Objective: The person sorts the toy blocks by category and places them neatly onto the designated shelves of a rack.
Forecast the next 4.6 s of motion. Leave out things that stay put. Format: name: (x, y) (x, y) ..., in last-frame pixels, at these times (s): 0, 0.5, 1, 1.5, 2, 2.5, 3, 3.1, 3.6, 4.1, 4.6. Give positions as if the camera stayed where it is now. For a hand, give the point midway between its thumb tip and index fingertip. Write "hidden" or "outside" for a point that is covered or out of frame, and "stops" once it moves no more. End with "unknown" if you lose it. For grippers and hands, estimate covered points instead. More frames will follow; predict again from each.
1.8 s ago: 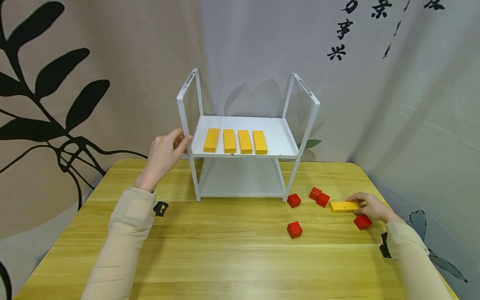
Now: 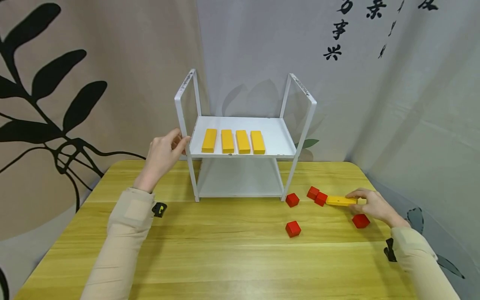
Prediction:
yellow rectangular block: (341, 201) (341, 199) (340, 193) (334, 184) (321, 171) (304, 160) (284, 147) (282, 145) (275, 143) (272, 145) (274, 142)
right hand: (343, 202) (342, 200) (341, 196) (336, 188) (323, 180) (305, 169) (282, 155) (280, 152) (272, 149) stops

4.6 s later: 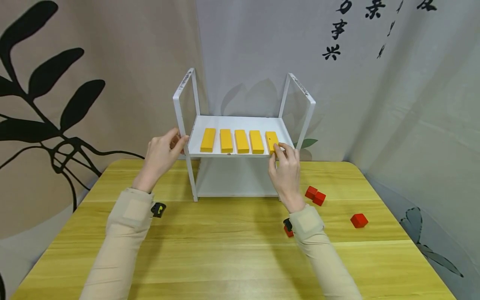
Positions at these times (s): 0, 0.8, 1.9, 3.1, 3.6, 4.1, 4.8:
red cube: (290, 200) (290, 200) (290, 200) (295, 199) (281, 196) (254, 188) (226, 183)
right hand: (270, 149) (279, 160) (287, 200) (291, 201) (277, 199) (250, 191) (222, 184)

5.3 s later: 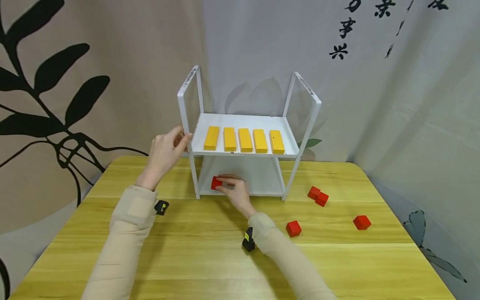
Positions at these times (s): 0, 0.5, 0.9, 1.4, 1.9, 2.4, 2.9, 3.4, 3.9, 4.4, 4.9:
red cube: (294, 228) (294, 228) (294, 228) (294, 228) (294, 228) (294, 228) (294, 228) (294, 229) (294, 227) (292, 221) (285, 206)
right hand: (212, 183) (203, 183) (204, 183) (215, 181) (242, 186) (274, 207) (289, 226) (289, 229) (288, 226) (287, 220) (280, 206)

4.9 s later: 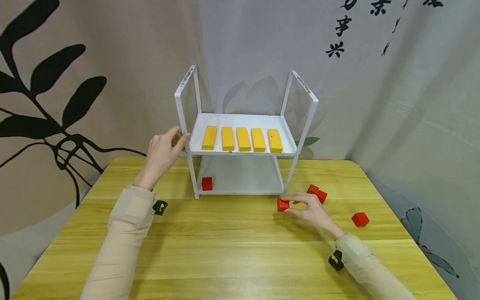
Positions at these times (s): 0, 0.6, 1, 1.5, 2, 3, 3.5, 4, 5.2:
red cube: (283, 204) (270, 192) (255, 185) (234, 183) (221, 183) stops
right hand: (278, 205) (266, 192) (250, 186) (230, 183) (216, 182) (217, 182) (234, 186) (271, 188) (309, 190)

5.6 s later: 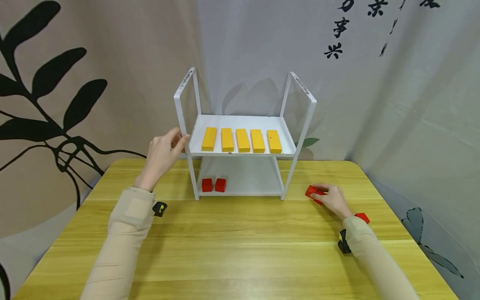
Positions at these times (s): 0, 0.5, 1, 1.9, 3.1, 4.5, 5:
red cube: (311, 192) (308, 191) (308, 185) (302, 184) (262, 181) (234, 185) (234, 185)
right hand: (307, 190) (305, 189) (305, 185) (300, 185) (259, 182) (230, 184) (231, 184)

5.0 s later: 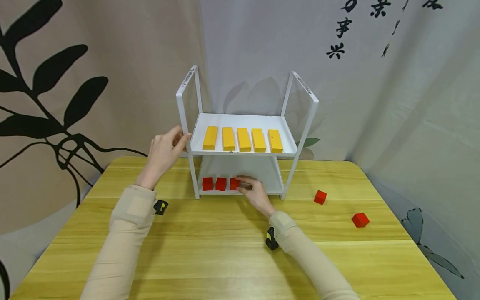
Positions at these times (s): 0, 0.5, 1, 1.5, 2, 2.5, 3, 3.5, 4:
red cube: (320, 197) (320, 197) (320, 197) (320, 197) (321, 197) (320, 198) (318, 198) (310, 195) (300, 193)
right hand: (231, 183) (243, 186) (268, 189) (302, 187) (314, 193) (315, 195) (313, 195) (305, 193) (294, 193)

